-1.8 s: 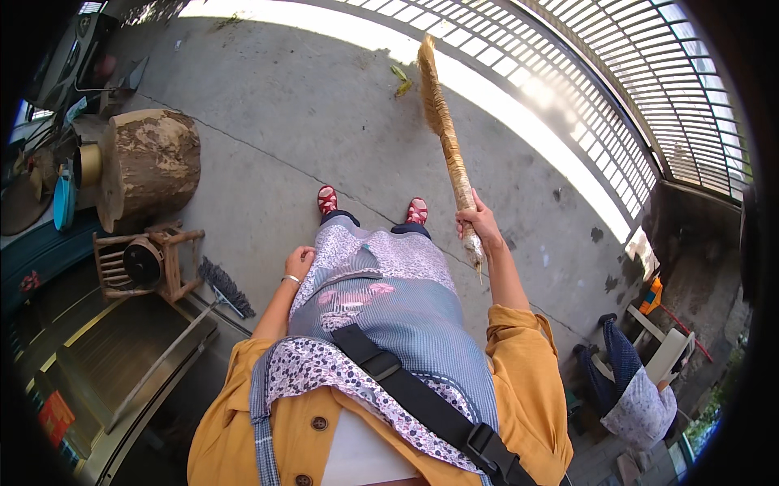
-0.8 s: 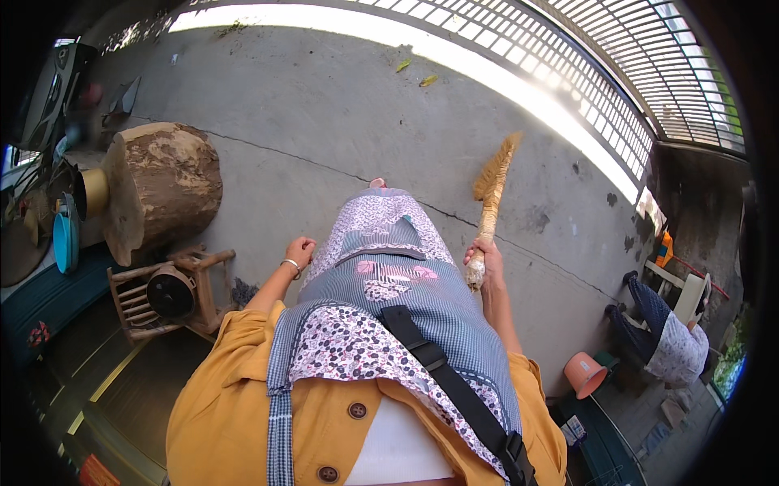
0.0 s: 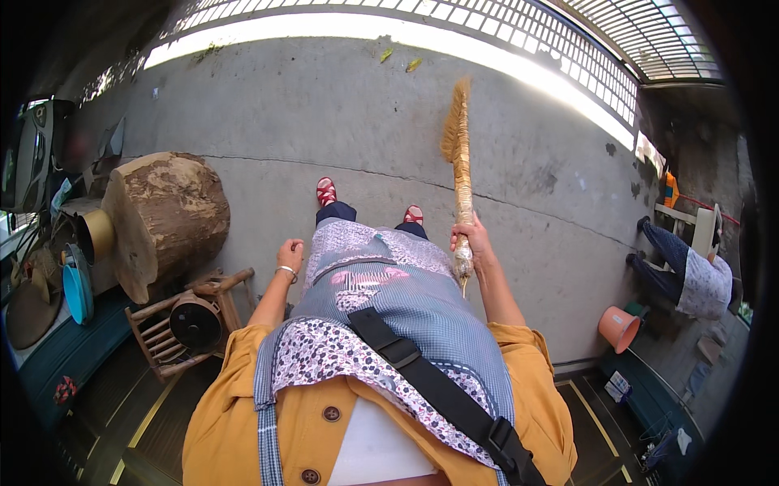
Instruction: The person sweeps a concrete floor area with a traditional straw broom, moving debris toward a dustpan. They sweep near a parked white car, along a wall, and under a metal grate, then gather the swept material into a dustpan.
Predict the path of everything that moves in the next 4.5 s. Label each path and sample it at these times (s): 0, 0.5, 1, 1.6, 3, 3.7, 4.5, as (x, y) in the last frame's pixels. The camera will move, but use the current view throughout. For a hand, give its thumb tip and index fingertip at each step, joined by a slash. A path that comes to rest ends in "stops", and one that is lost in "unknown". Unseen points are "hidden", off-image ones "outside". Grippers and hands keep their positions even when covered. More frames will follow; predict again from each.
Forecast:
straw broom: (461, 173) (357, 139) (323, 134) (418, 78) (342, 22) (427, 15) outside
left hand: (301, 245)/(302, 243) (243, 241)/(245, 241) (248, 209)/(251, 209) (250, 179)/(252, 178) (220, 128)/(222, 130) (287, 60)/(288, 62) (293, 62)/(294, 65)
right hand: (454, 226)/(463, 209) (326, 174)/(346, 167) (307, 176)/(321, 163) (407, 132)/(426, 120) (344, 70)/(365, 57) (430, 55)/(446, 51) (436, 17)/(445, 10)

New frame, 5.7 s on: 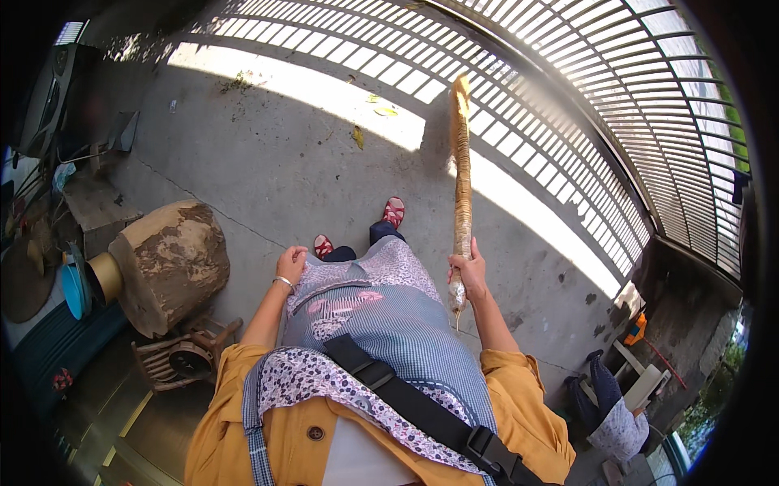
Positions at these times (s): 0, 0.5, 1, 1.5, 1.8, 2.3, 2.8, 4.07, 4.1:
straw broom: (463, 185) (422, 203) (398, 240) (322, 238) (300, 250) (292, 232) (298, 204) (335, 107) (342, 104)
left hand: (303, 252)/(305, 250) (293, 261)/(294, 260) (249, 257)/(252, 254) (223, 276)/(226, 274) (229, 293)/(232, 291) (220, 278)/(223, 277) (218, 280)/(220, 278) (263, 231)/(264, 229) (262, 225)/(263, 223)
right hand: (452, 256)/(469, 237) (417, 264)/(432, 244) (364, 271)/(383, 262) (303, 293)/(324, 275) (268, 291)/(294, 276) (274, 287)/(306, 267) (301, 265)/(317, 244) (354, 170)/(365, 148) (359, 171)/(373, 147)

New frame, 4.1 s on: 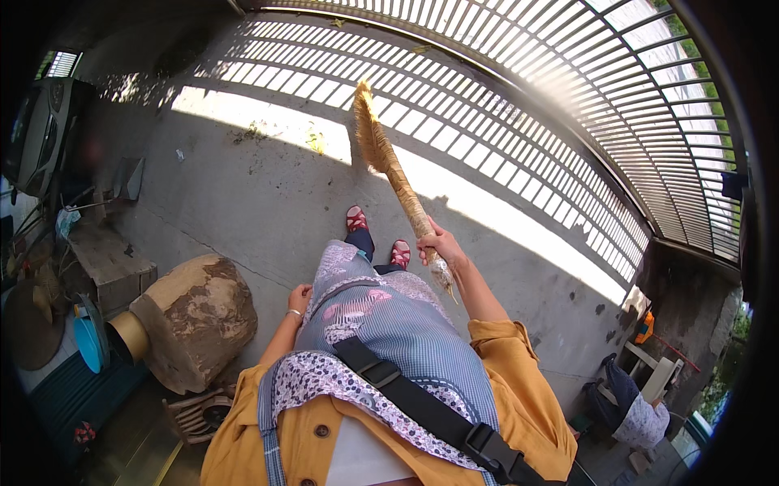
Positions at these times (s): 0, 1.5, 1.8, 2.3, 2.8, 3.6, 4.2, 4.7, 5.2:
straw broom: (396, 176) (521, 152) (499, 121) (456, 82) (436, 49) (367, 30) (392, 76) (384, 104) (364, 154)
left hand: (309, 287)/(309, 285) (292, 202)/(292, 203) (328, 159)/(328, 159) (340, 150)/(340, 150) (343, 169)/(342, 170) (379, 232)/(377, 233) (396, 219)/(396, 218) (422, 273)/(420, 273) (436, 280)/(435, 279)
right hand: (420, 244)/(425, 217) (501, 173)/(510, 172) (513, 192)/(521, 167) (454, 121)/(459, 109) (457, 91)/(452, 80) (390, 54)/(383, 52) (416, 113)/(415, 106) (422, 137)/(418, 132) (441, 152)/(439, 152)

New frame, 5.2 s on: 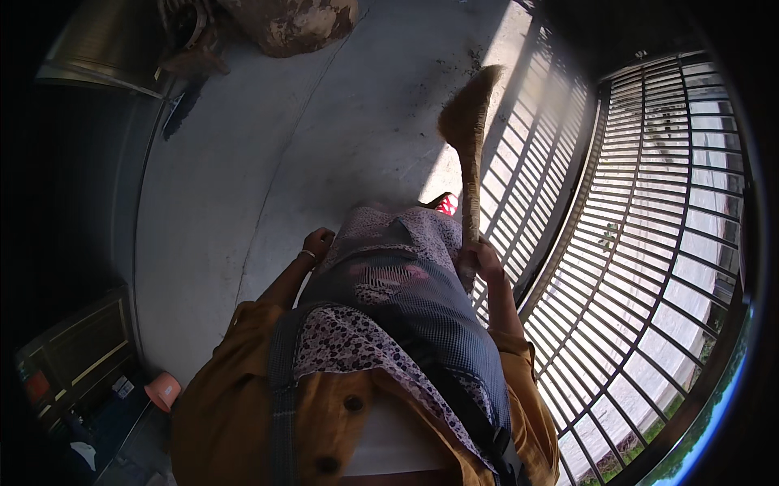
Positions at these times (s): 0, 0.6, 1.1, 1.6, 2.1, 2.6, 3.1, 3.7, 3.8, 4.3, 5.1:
straw broom: (470, 164) (329, 208) (467, 162) (436, 190) (514, 167) (460, 186) (495, 141) (428, 122) (452, 121) (413, 85) (444, 64)
left hand: (332, 235)/(332, 235) (325, 280)/(326, 279) (358, 270)/(358, 269) (381, 268)/(379, 268) (395, 257)/(392, 256) (391, 258)/(388, 256) (384, 264)/(381, 263) (333, 202)/(335, 204) (327, 195)/(329, 197) (318, 205)/(319, 207) (327, 125)/(327, 129)
right hand: (471, 238)/(468, 237) (376, 236)/(380, 225) (508, 213)/(511, 205) (504, 239)/(503, 227) (564, 220)/(563, 207) (532, 225)/(530, 215) (541, 200)/(541, 191) (476, 164)/(480, 163) (496, 169)/(500, 167) (442, 122)/(444, 122) (464, 110)/(463, 113)

